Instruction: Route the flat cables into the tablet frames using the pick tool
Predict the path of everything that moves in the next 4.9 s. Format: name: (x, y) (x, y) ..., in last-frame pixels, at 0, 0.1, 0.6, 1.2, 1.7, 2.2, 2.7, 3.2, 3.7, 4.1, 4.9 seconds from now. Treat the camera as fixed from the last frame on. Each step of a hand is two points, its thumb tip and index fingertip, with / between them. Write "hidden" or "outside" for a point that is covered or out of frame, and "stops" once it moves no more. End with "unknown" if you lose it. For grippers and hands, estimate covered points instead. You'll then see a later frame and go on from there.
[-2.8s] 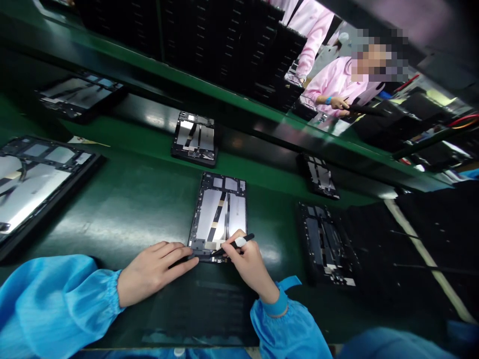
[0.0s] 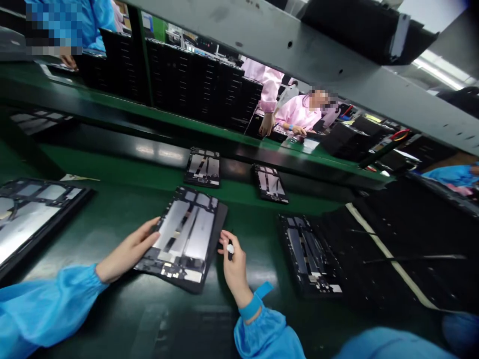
black pick tool with white band: (231, 249) (233, 250) (237, 275) (202, 286) (199, 288) (196, 291) (197, 290) (223, 289) (215, 291) (223, 291) (205, 303)
open tablet frame with flat cables: (183, 236) (189, 242) (199, 243) (206, 238) stops
left hand: (159, 229)/(160, 217) (170, 238)/(174, 223) (163, 282)/(171, 257) (180, 278)/(183, 284) (179, 282)/(181, 290) (163, 291)/(183, 284) (161, 292)/(181, 287) (169, 291)/(184, 283) (168, 292)/(184, 283) (162, 292)/(181, 286) (146, 349)/(164, 350)
right hand: (224, 240)/(221, 233) (224, 239)/(223, 233) (220, 293)/(224, 256) (191, 281)/(181, 276) (191, 282)/(180, 273) (193, 282)/(178, 274) (193, 282)/(180, 273) (208, 283)/(198, 269) (200, 286)/(197, 288) (205, 286)/(200, 284) (184, 310)/(189, 313)

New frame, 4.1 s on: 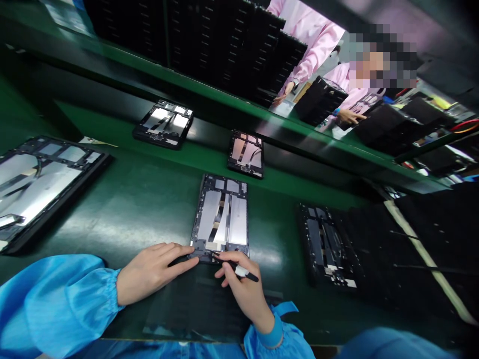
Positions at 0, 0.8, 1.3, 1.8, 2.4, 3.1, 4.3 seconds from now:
black pick tool with white band: (239, 269) (219, 276) (212, 277) (224, 229) (223, 230) (237, 239) (239, 241)
left hand: (180, 262)/(198, 259) (166, 308)/(182, 310) (171, 308)/(184, 308) (183, 261)/(194, 259) (185, 262)/(194, 259) (176, 260)/(198, 258) (183, 261)/(207, 256)
right hand: (222, 262)/(216, 260) (200, 280)/(204, 282) (196, 278)/(200, 284) (203, 237)/(212, 239) (201, 235)/(210, 239) (222, 238)/(226, 242) (224, 240)/(229, 247)

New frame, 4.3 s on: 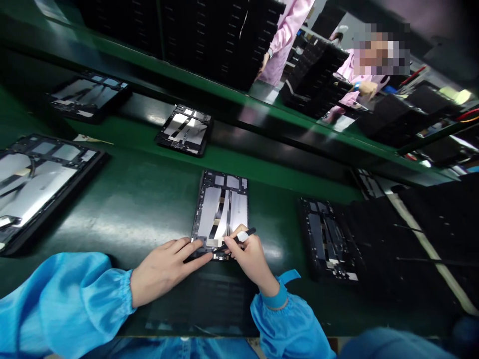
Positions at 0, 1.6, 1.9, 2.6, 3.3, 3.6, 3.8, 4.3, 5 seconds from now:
black pick tool with white band: (239, 237) (252, 231) (248, 233) (249, 261) (215, 254) (216, 255) (215, 256) (212, 258) (211, 258)
open tablet frame with flat cables: (186, 130) (165, 163) (202, 216) (220, 216) stops
left hand: (184, 259)/(207, 253) (143, 150)/(139, 155) (177, 210)/(175, 205) (191, 254)/(195, 237) (195, 248)/(201, 247) (194, 249)/(198, 254) (194, 251)/(198, 253) (182, 257)/(194, 254) (173, 258)/(196, 254)
right hand: (224, 237)/(229, 244) (245, 220)/(237, 211) (241, 224)/(241, 212) (233, 255)/(234, 236) (203, 249)/(199, 240) stops

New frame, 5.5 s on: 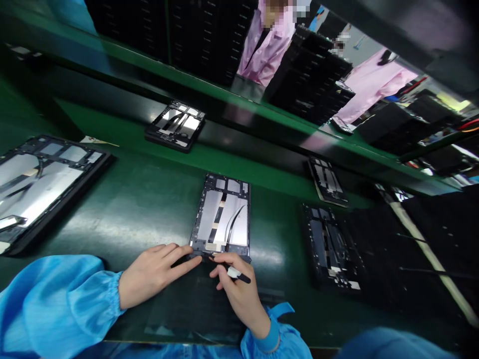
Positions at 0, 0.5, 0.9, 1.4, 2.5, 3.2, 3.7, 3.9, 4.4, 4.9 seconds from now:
black pick tool with white band: (232, 271) (239, 274) (231, 277) (234, 280) (225, 232) (224, 230) (223, 231) (235, 236) (242, 243) (239, 244)
left hand: (178, 262)/(200, 257) (177, 262)/(200, 256) (175, 264)/(194, 260) (169, 293)/(183, 288) (184, 263)/(195, 260) (183, 264)/(192, 260) (176, 263)/(196, 260) stops
right hand: (216, 266)/(211, 262) (223, 264)/(217, 265) (218, 270)/(210, 268) (210, 279)/(208, 276) (206, 236)/(216, 237) (203, 235)/(213, 238) (204, 235)/(213, 238) (218, 235)/(223, 241) (225, 241)/(229, 247) (224, 242)/(228, 248)

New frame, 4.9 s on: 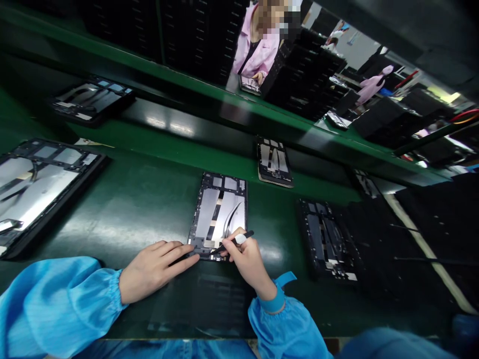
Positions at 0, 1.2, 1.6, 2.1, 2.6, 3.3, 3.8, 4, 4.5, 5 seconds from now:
black pick tool with white band: (237, 240) (237, 206) (273, 185) (266, 192) (256, 256) (263, 259) (220, 258) (220, 257) (218, 261) (216, 263)
open tablet frame with flat cables: (220, 215) (193, 171) (127, 107) stops
open tablet frame with flat cables: (274, 162) (274, 162) (274, 162) (249, 169) (221, 221) (220, 221) (220, 216) stops
left hand: (177, 261)/(197, 256) (194, 205)/(202, 198) (201, 157)/(207, 148) (220, 175)/(220, 170) unknown
right hand: (222, 239)/(226, 245) (229, 197)/(220, 192) (272, 181)/(272, 175) (262, 185)/(262, 181) (237, 260)/(242, 245) (243, 259)/(244, 244) (206, 255)/(201, 248) (206, 254)/(202, 247) (208, 258)/(201, 250) (209, 257)/(200, 248)

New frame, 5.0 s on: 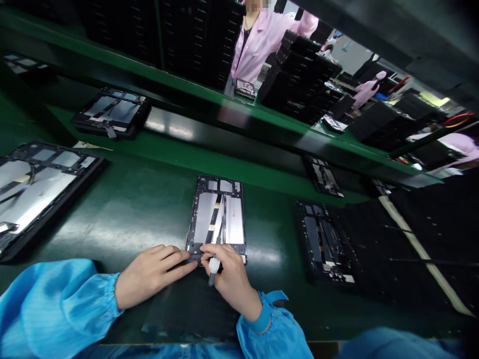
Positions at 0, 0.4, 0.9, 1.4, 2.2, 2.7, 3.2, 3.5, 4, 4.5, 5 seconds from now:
black pick tool with white band: (213, 265) (237, 268) (235, 272) (229, 277) (222, 281) (221, 279) (222, 233) (221, 233) (221, 234) (238, 242) (236, 244)
left hand: (176, 264)/(197, 261) (180, 265)/(199, 259) (179, 265)/(198, 259) (175, 266)/(194, 263) (171, 305)/(189, 305) (168, 307)/(187, 314) (182, 266)/(192, 264) (182, 266)/(191, 265) (180, 266)/(192, 264) (176, 265)/(197, 262) (179, 264)/(198, 261)
right hand: (206, 259)/(197, 250) (224, 261)/(212, 251) (222, 266)/(214, 266) (216, 273)/(209, 270) (200, 286)/(203, 287) (203, 278)/(210, 285) (202, 238)/(213, 238) (201, 239)/(213, 239) (202, 239)/(211, 241) (222, 242)/(227, 247) (222, 244)/(226, 249)

